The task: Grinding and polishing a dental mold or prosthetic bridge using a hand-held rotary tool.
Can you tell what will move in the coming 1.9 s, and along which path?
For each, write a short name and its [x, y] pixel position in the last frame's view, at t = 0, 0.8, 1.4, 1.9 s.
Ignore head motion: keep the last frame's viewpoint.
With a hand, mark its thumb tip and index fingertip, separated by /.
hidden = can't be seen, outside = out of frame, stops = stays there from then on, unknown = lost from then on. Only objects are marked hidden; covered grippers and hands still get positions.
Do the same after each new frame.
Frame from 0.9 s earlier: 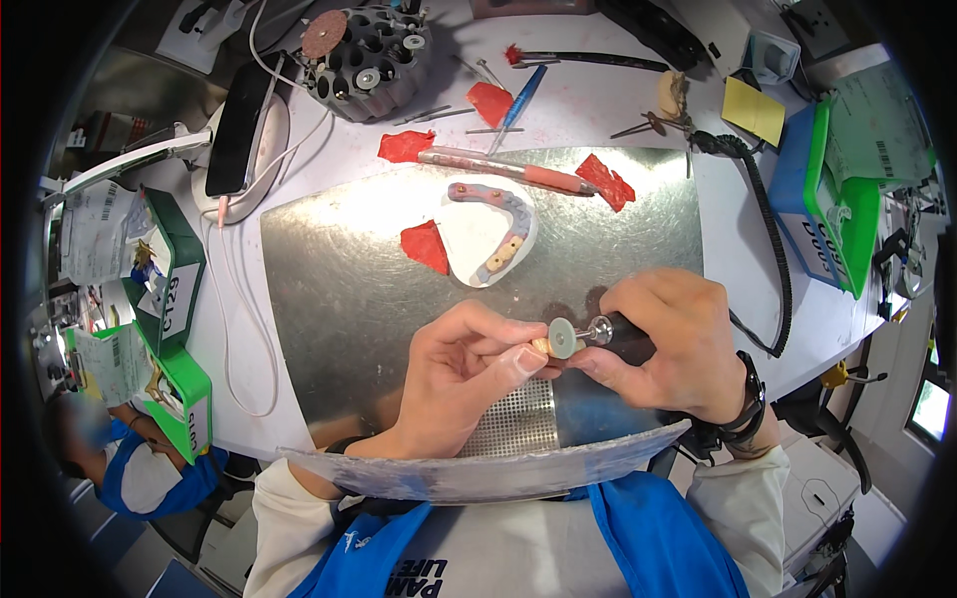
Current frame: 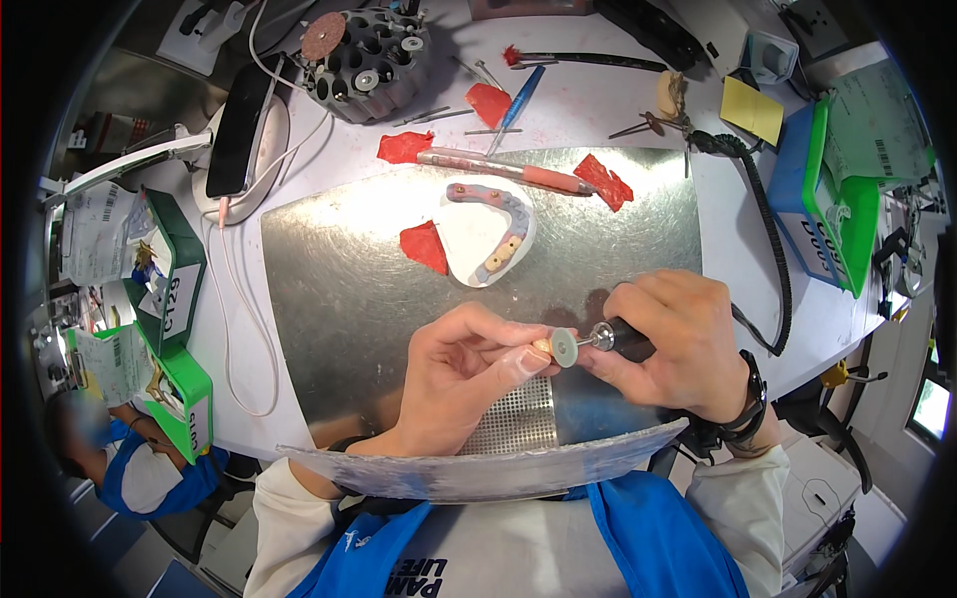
black rotary handpiece with grey-green grinding disc: [615, 338] [618, 339] [668, 327] [612, 352]
left hand: [529, 358]/[532, 338] [530, 360]/[529, 341] [522, 319]/[565, 312] [510, 331]/[549, 324]
right hand: [582, 362]/[625, 325] [582, 360]/[631, 326] [599, 353]/[608, 314] [577, 367]/[565, 332]

